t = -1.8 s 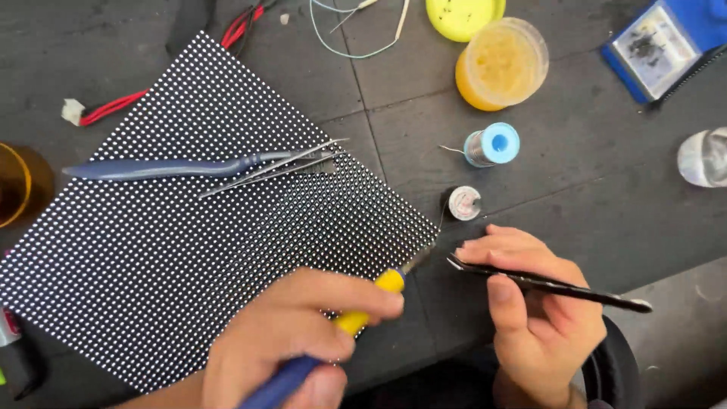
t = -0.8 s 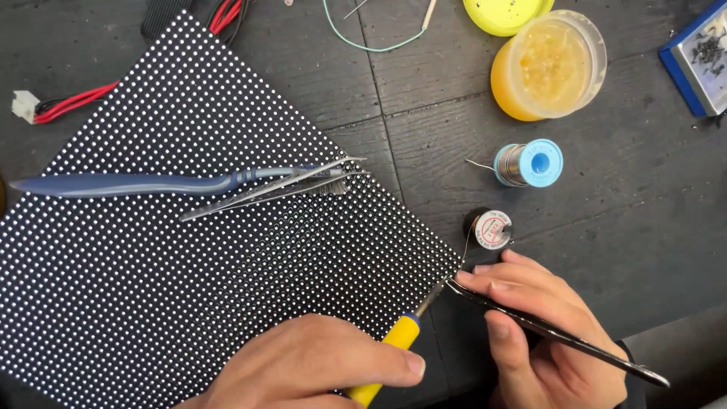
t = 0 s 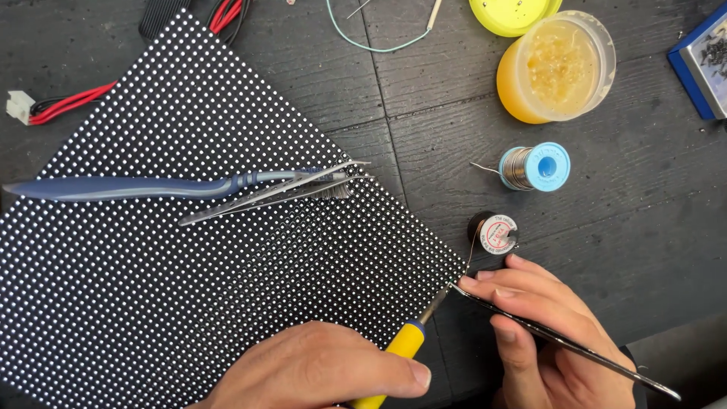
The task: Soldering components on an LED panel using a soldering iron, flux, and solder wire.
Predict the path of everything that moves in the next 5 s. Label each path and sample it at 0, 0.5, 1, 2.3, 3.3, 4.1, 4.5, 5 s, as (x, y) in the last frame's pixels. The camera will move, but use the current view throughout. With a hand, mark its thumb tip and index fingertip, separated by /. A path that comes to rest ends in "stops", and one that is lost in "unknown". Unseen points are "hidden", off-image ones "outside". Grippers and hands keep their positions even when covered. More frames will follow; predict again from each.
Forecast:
left hand: outside/(417, 380) (432, 379)/outside (400, 403)/(396, 403) outside/(435, 374) outside outside outside/(424, 394) outside/(427, 391)

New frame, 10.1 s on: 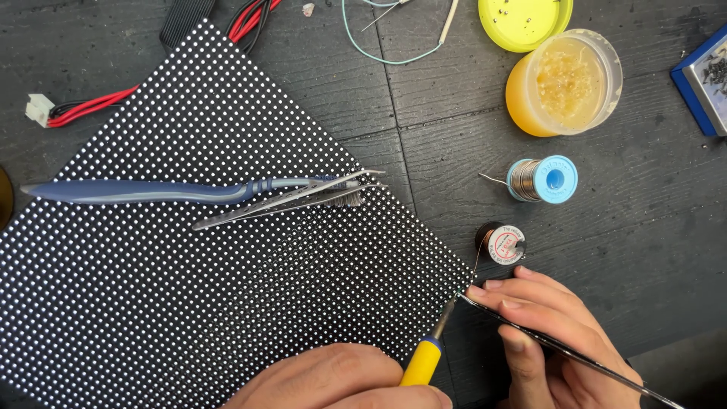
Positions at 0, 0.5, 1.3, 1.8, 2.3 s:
black tweezers: (575, 354) (574, 355) (576, 355) (583, 358) (600, 363)
right hand: (517, 327)/(506, 310) (516, 328)/(503, 308) (521, 329)/(507, 311) (527, 330)/(512, 311) (541, 334)/(535, 315)

